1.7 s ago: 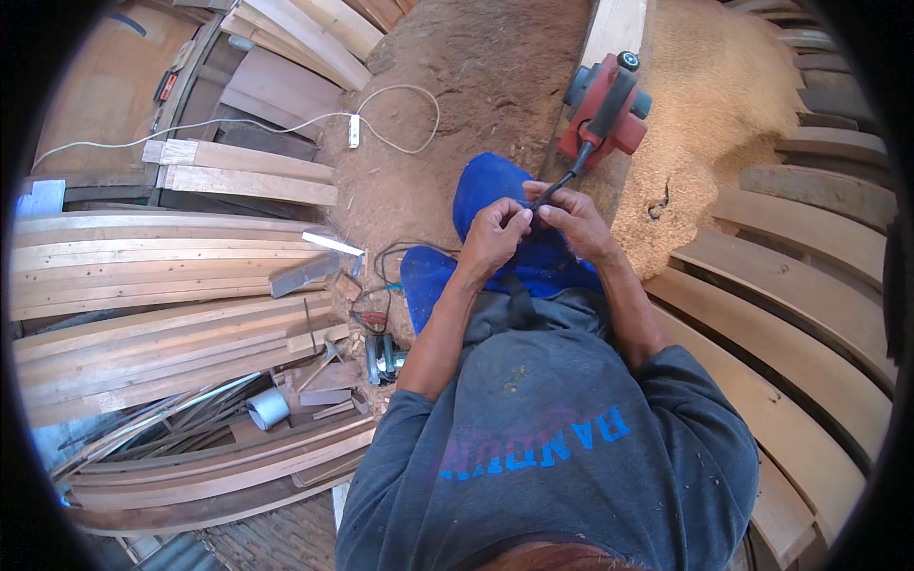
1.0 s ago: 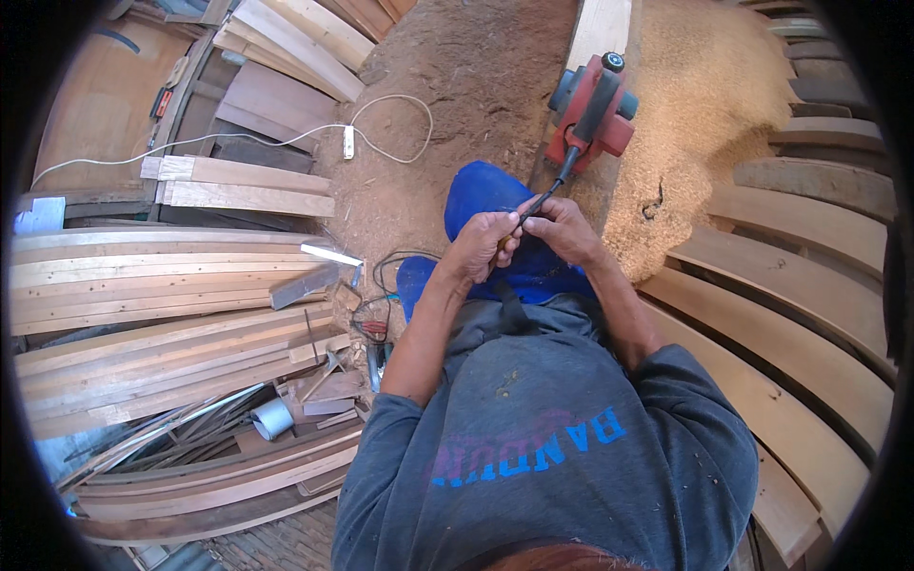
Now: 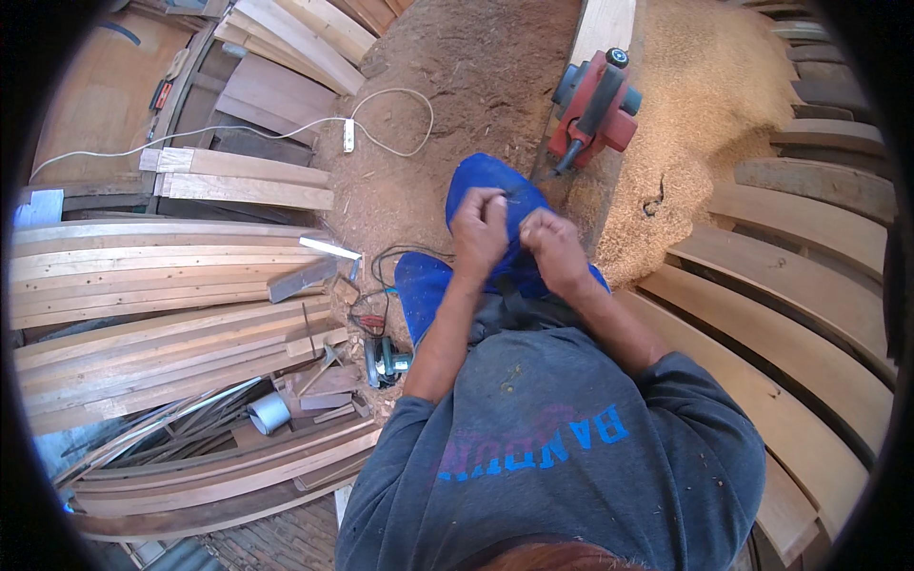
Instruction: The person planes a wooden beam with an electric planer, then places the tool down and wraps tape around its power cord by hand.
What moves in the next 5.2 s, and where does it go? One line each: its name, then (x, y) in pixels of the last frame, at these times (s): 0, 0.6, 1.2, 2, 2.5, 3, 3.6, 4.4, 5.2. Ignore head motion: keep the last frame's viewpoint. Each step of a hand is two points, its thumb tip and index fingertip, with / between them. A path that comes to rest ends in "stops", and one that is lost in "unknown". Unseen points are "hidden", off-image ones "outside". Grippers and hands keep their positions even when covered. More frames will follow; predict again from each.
black planer power cord: (531, 183) (532, 185) (530, 192) (547, 198) (549, 195) (546, 199) (537, 184) (524, 174) (532, 191)
small yellow utility knife: hidden hidden hidden hidden hidden (517, 233) (510, 217) (494, 211) (511, 232)
left hand: (500, 197)/(501, 194) (508, 202)/(513, 212) (511, 210)/(520, 219) (530, 223)/(531, 223) (533, 216)/(532, 224) (511, 232)/(517, 220) (508, 219)/(508, 226) (482, 200)/(498, 219) (524, 226)/(517, 224)
right hand: (525, 233)/(524, 236) (532, 206)/(522, 200) (532, 199)/(528, 210) (551, 186)/(548, 194) (540, 209)/(544, 217) (543, 208)/(531, 212) (536, 186)/(527, 185) (519, 190)/(510, 192) (530, 211)/(525, 219)

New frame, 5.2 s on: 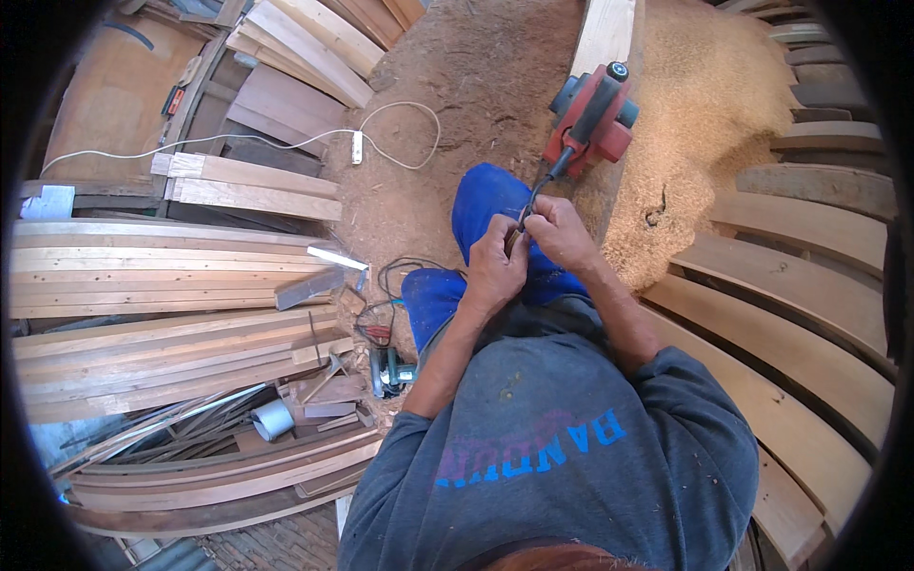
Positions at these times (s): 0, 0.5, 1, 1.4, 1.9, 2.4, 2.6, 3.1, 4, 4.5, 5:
left hand: (524, 233)/(518, 232) (521, 235)/(513, 218) (521, 236)/(516, 228) (523, 235)/(519, 224) (520, 234)/(516, 228) (521, 232)/(513, 228) (523, 234)/(512, 232) (517, 228)/(508, 224) (497, 197)/(507, 203) (505, 187)/(514, 195) (499, 189)/(509, 196)
right hand: (530, 220)/(525, 227) (548, 219)/(545, 214) (542, 230)/(546, 221) (542, 225)/(544, 219) (542, 222)/(541, 220) (548, 223)/(546, 224) (547, 223)/(545, 224) (552, 198)/(544, 196) (550, 180)/(538, 188) stops

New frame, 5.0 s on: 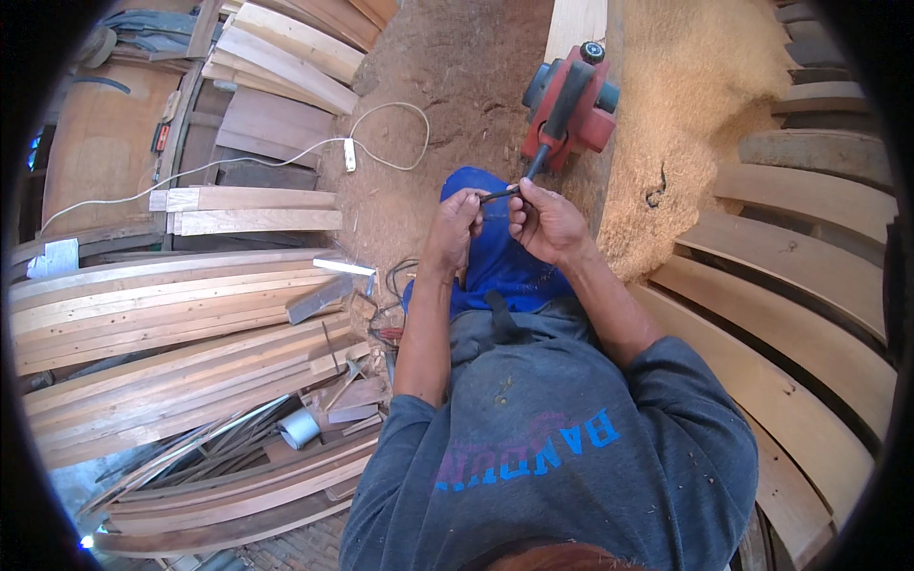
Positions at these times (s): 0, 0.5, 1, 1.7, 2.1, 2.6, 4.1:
black planer power cord: (503, 194) (506, 216) (510, 208) (535, 215) (537, 206) (542, 203) (527, 211)
left hand: (477, 197)/(489, 201) (473, 220)/(479, 230) (491, 249)/(493, 241) (513, 242)/(507, 241) (521, 240)/(520, 220) (532, 236)/(535, 225) (515, 244)/(513, 231)
right hand: (526, 182)/(515, 191) (523, 194)/(514, 200) (525, 197)/(514, 201) (535, 216)/(539, 216) (533, 204)/(529, 210) (542, 210)/(549, 222) (526, 237)/(530, 228)

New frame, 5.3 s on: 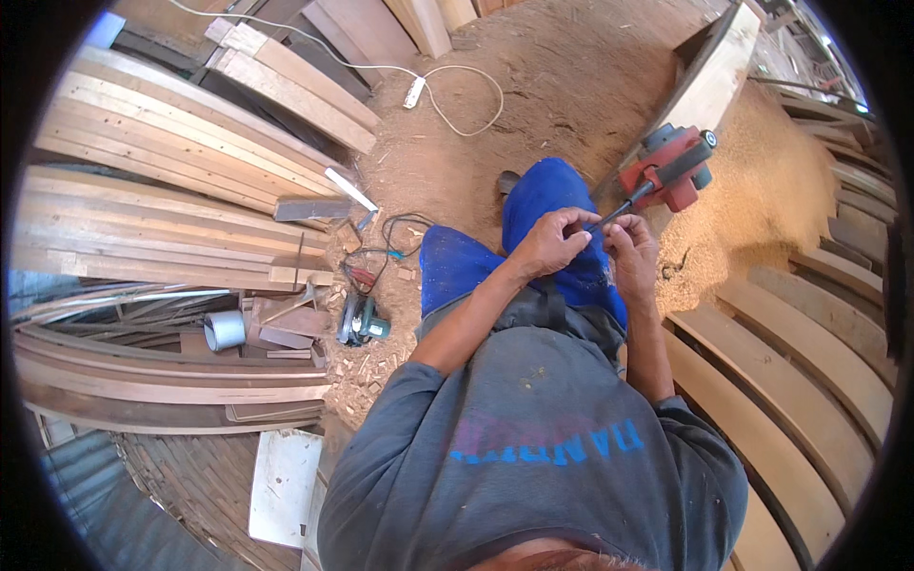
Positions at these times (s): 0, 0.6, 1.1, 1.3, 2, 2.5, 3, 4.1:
black planer power cord: (608, 217) (605, 219) (599, 220) (598, 221) (592, 230) (596, 231) stops
left hand: (587, 239)/(593, 219) (584, 238)/(580, 228) (583, 235)/(591, 226) (582, 235)/(588, 227) (575, 245)/(575, 242) (577, 236)/(581, 236) (585, 242)/(582, 239) (587, 244)/(583, 244)
right hand: (613, 227)/(615, 223) (598, 242)/(600, 232) (594, 242)/(595, 234) (593, 247)/(592, 240) (608, 215)/(600, 216) (613, 219)/(603, 219) stops

